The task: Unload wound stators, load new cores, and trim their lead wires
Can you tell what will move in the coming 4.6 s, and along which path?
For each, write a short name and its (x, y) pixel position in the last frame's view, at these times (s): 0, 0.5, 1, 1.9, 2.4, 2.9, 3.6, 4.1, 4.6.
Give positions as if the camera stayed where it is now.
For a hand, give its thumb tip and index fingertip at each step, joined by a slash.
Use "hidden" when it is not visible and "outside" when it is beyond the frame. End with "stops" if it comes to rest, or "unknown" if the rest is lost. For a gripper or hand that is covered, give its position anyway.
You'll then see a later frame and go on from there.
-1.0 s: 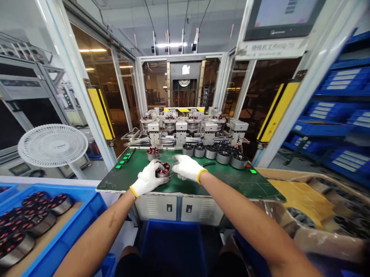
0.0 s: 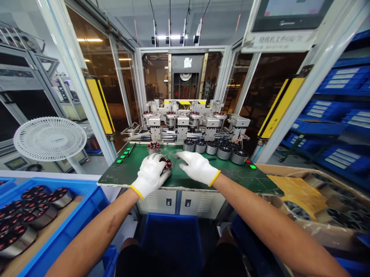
copper-wound stator: (165, 165) (168, 166) (173, 164) (174, 167) (168, 172) stops
left hand: (169, 171)/(166, 168) (175, 170)/(164, 168) (178, 165)/(181, 163) (177, 165)/(179, 164) (172, 181)/(173, 165) (176, 161)/(177, 152) (167, 165)/(168, 164) (168, 164)/(164, 164) (148, 157)/(148, 157)
right hand: (181, 164)/(175, 156) (191, 163)/(189, 164) (189, 166)/(188, 168) (183, 166)/(185, 170) (201, 151)/(195, 157) (178, 164)/(177, 160) (218, 159)/(216, 154) (183, 168)/(179, 163) (183, 171)/(181, 168)

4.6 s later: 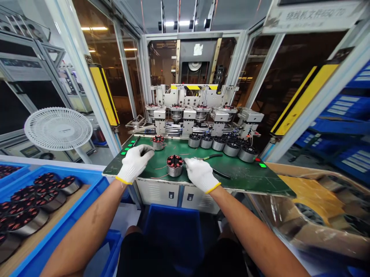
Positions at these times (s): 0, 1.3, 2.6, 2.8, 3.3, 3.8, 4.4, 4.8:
copper-wound stator: (175, 165) (176, 166) (181, 166) (179, 167) (180, 172) (180, 166) stops
left hand: (152, 150)/(153, 150) (176, 175)/(184, 159) (185, 170)/(184, 162) (186, 171)/(186, 164) (184, 172)/(189, 163) (171, 181)/(185, 181) (165, 181)/(178, 178) (174, 160)/(181, 157)
right hand: (189, 166)/(186, 163) (178, 186)/(174, 186) (165, 192)/(165, 197) (169, 197)/(173, 194) (197, 172)/(196, 174) (198, 165)/(197, 166) (195, 167)/(193, 167) (192, 177)/(191, 177)

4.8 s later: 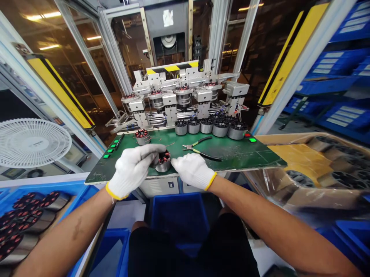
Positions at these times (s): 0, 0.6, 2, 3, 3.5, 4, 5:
left hand: (152, 154)/(161, 149) (166, 159)/(168, 152) (167, 163)/(173, 154) (169, 169)/(170, 154) (168, 172)/(168, 146) (168, 164)/(164, 146) (166, 166)/(165, 148)
right hand: (180, 166)/(179, 166) (177, 172)/(177, 172) (191, 161)/(183, 161) (184, 161)/(176, 152) (173, 210)/(164, 196) (170, 163)/(169, 150) (166, 151)/(171, 161)

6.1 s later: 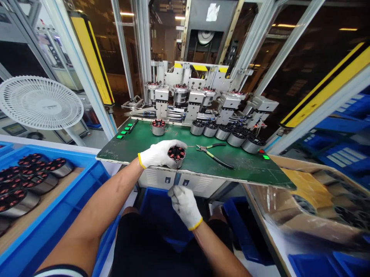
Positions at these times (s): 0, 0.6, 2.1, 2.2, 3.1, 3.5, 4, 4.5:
left hand: (174, 164)/(185, 149) (190, 156)/(174, 145) unknown
right hand: (174, 186)/(171, 196) (186, 210)/(184, 218) (162, 134)/(165, 137) (167, 130)/(169, 130) (172, 179)/(169, 184) (187, 144)/(177, 143) (185, 158)/(180, 150) (186, 159)/(183, 156)

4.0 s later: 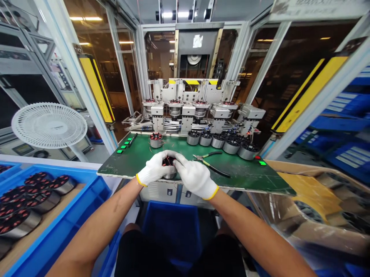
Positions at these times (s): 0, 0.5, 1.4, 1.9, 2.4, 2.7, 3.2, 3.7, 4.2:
left hand: (175, 169)/(178, 156) (165, 156)/(164, 140) (168, 190)/(177, 187) (171, 165)/(175, 165) unknown
right hand: (180, 169)/(175, 161) (181, 170)/(179, 167) (184, 168)/(181, 166) (183, 176)/(183, 176) (173, 187)/(172, 183) (177, 188)/(176, 186) (189, 166)/(186, 165) (180, 175)/(181, 167) (190, 180)/(186, 175)

